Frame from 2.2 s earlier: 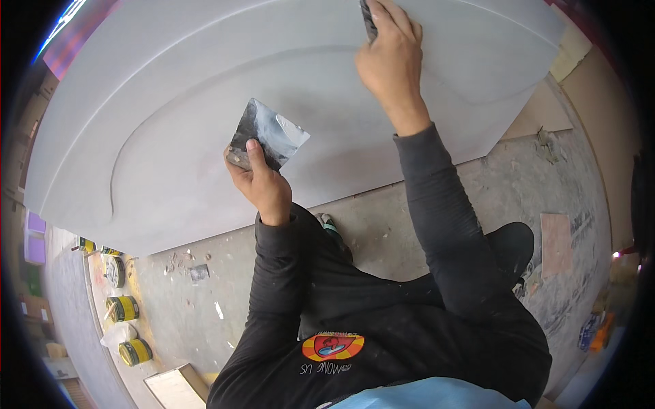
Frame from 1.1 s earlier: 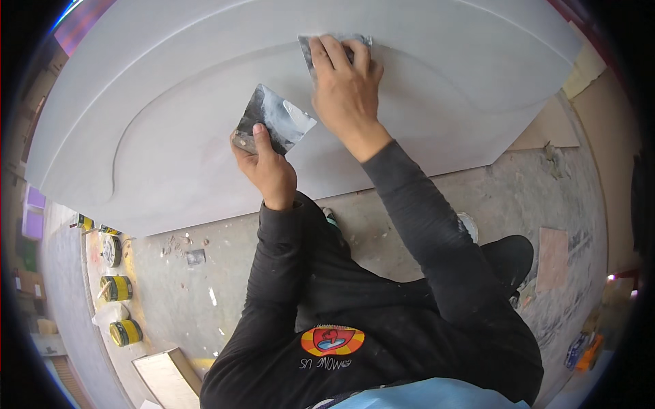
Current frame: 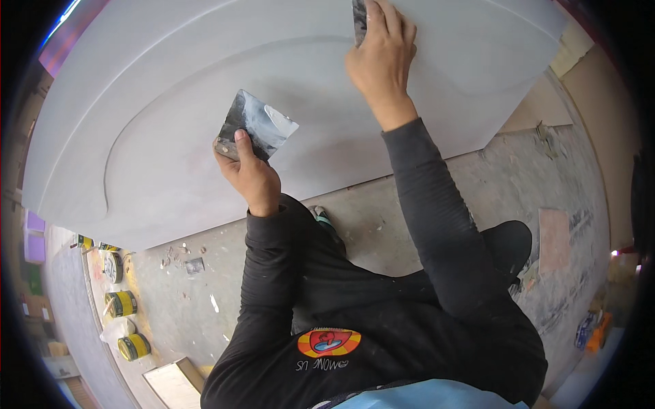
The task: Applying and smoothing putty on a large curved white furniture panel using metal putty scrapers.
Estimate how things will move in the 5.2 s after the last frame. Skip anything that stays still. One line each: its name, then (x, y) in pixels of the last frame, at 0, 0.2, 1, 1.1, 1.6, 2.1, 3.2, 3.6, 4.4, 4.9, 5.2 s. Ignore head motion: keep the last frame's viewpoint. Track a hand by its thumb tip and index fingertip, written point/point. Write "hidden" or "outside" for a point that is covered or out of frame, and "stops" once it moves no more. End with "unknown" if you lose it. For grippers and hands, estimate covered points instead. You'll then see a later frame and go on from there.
metal putty scraper with dark stained blade: (256, 127) (259, 125) (292, 128) (297, 129) (305, 122) (268, 124) (268, 123) (272, 121) (271, 124) (279, 120) (276, 120)
shiny putty-smeared metal scraper: (361, 18) (341, 54) (327, 141) (337, 137) (354, 121) (355, 26) (421, 39) (370, 23) (399, 33) stops
left hand: (237, 132)/(234, 128) (241, 130)/(239, 125) (280, 128)/(283, 118) (286, 127)/(287, 116) (302, 125)/(294, 115) (255, 129)/(248, 122) (253, 127)/(249, 121) (257, 124)/(255, 119) (256, 127)/(252, 120) (263, 122)/(260, 117) (261, 124)/(255, 117)
right hand: (359, 40)/(363, 8) (338, 67)/(336, 39) (342, 156)/(314, 144) (357, 152)/(330, 139) (363, 139)/(342, 123) (370, 41)/(343, 31) (428, 57)/(409, 47) (383, 42)/(356, 34) (409, 50)/(386, 38) stops

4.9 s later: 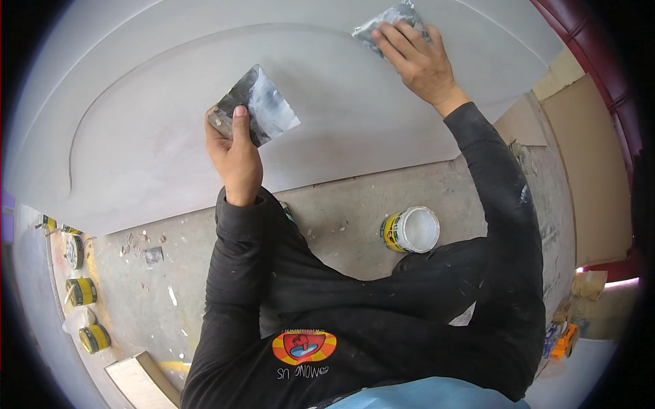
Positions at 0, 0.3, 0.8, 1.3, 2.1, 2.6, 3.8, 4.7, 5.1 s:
metal putty scraper with dark stained blade: (255, 106) (251, 107) (252, 110) (258, 109) (261, 111) (340, 138) (381, 100) (380, 108) (386, 108)
shiny putty-smeared metal scraper: (390, 30) (390, 32) (403, 44) (411, 45) (425, 62) (385, 158) (458, 130) (480, 100) (479, 105)
left hand: (237, 107)/(235, 102) (235, 109)/(230, 100) (232, 110)/(229, 103) (238, 108)/(235, 101) (241, 110)/(238, 102) (332, 131)/(339, 126) (373, 86)/(364, 77) (377, 93)/(368, 87) (383, 96)/(374, 91)
right hand: (395, 51)/(382, 37) (395, 53)/(379, 35) (405, 63)/(387, 46) (415, 64)/(406, 49) (426, 82)/(410, 64) (402, 178)/(382, 155) (449, 139)/(459, 120) (468, 110)/(480, 94) (465, 113)/(478, 99)

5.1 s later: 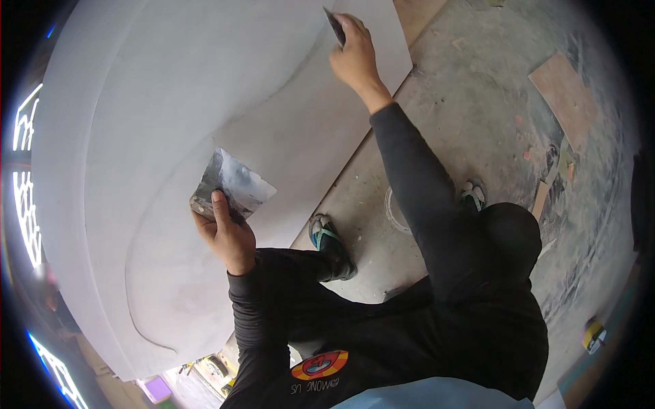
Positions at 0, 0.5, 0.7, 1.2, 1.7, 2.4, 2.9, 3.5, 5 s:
metal putty scraper with dark stained blade: (231, 186) (232, 187) (230, 188) (232, 187) (227, 186) (237, 175) (240, 182) (238, 186) (248, 174)
shiny putty-smeared metal scraper: (336, 27) (334, 18) (296, 75) (304, 64) (298, 68) (313, 26) outside (274, 37) outside
left hand: (212, 194)/(213, 188) (213, 192)/(212, 184) (210, 193)/(210, 186) (214, 194)/(214, 186) (210, 193)/(210, 185) (222, 182)/(222, 173) (223, 186)/(224, 180) (222, 191)/(223, 182) (234, 176)/(234, 166)
right hand: (334, 50)/(326, 24) (340, 34)/(330, 11) (314, 82)/(302, 58) (317, 80)/(305, 54) (318, 81)/(297, 59) (319, 35)/(310, 17) outside (279, 49)/(277, 24) (252, 6)/outside

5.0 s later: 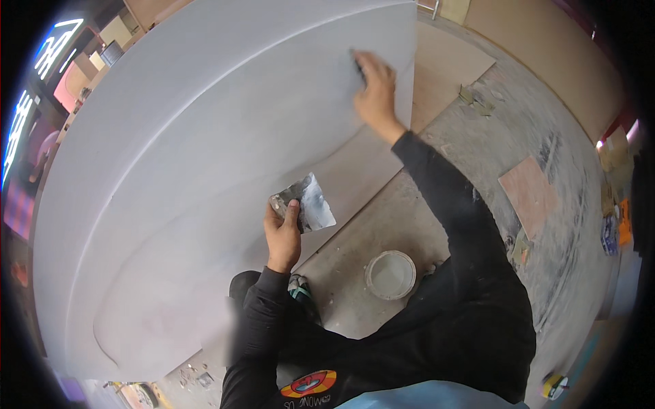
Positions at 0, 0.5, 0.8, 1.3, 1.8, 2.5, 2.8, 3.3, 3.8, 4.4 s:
metal putty scraper with dark stained blade: (304, 204) (315, 201) (308, 206) (368, 216) (372, 228) (368, 222) (371, 226) (365, 228) (366, 225) (359, 225)
shiny putty-smeared metal scraper: (359, 67) (421, 60) (410, 128) (402, 188) (407, 212) (405, 209) (407, 201) (396, 211) (399, 227) (388, 234)
left hand: (293, 200)/(291, 193) (302, 196)/(302, 190) (290, 204)/(293, 192) (365, 218)/(353, 207) (372, 229)/(360, 219) (367, 224)/(358, 213) (369, 227)/(359, 217) (365, 229)/(354, 222) (367, 227)/(358, 218) (361, 225)/(350, 216)
right hand: (368, 82)/(357, 53) (415, 71)/(420, 54) (423, 126)/(413, 118) (409, 195)/(401, 184) (402, 224)/(399, 223) (407, 213)/(397, 208) (405, 214)/(401, 204) (394, 227)/(390, 217) (392, 232)/(387, 225) (387, 231)/(383, 217)

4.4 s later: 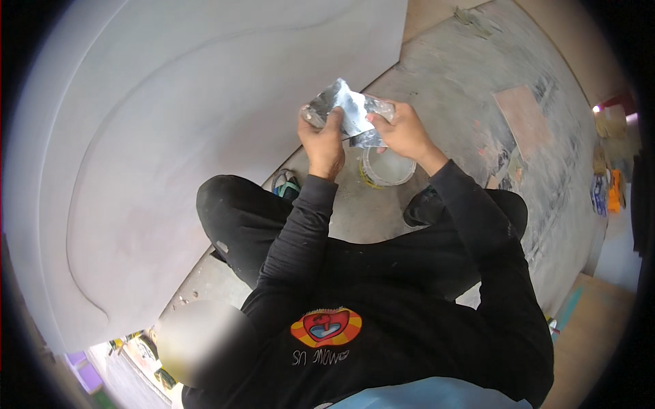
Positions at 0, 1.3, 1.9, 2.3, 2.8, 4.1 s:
metal putty scraper with dark stained blade: (336, 109) (309, 94) (335, 109) (307, 96) (314, 103) (330, 104)
shiny putty-smeared metal scraper: (370, 120) (361, 96) (367, 90) (380, 77) (322, 118) (393, 72)
left hand: (338, 109)/(325, 100) (299, 95)/(293, 93) (331, 106)/(328, 99) (292, 98)/(301, 96) (320, 114)/(328, 109) (323, 111)/(319, 101)
right hand: (369, 115)/(364, 101) (388, 121)/(358, 100) (388, 114)/(353, 93) (390, 97)/(376, 66) (348, 138)/(320, 122) (402, 71)/(413, 76)

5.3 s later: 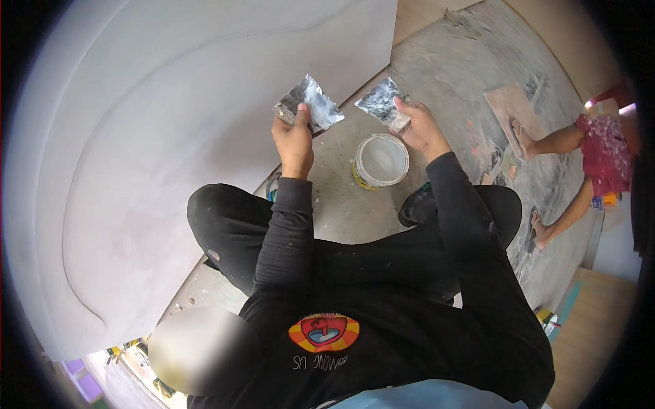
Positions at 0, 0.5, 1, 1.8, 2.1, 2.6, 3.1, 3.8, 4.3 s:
metal putty scraper with dark stained blade: (309, 105) (343, 134) (326, 117) (316, 161) (349, 151) (381, 114) (314, 99) (330, 87) (400, 116)
shiny putty-smeared metal scraper: (384, 104) (373, 105) (431, 114) (392, 163) (398, 160) (461, 137) (420, 125) (426, 133) (436, 120)
open white and yellow putty bucket: (380, 162) (380, 162) (380, 162) (359, 167) (378, 161) (420, 132) stops
left hand: (302, 103)/(299, 99) (336, 119)/(333, 121) (313, 109)/(316, 105) (309, 160)/(319, 152) (341, 146)/(354, 142) (381, 97)/(375, 100) (291, 85)/(302, 86) (308, 72)/(323, 75) (394, 101)/(400, 104)
right hand: (391, 104)/(385, 102) (385, 102)/(378, 102) (432, 115)/(430, 121) (399, 159)/(389, 159) (407, 153)/(402, 151) (465, 136)/(469, 134) (425, 128)/(425, 125) (426, 133)/(429, 127) (445, 123)/(447, 110)

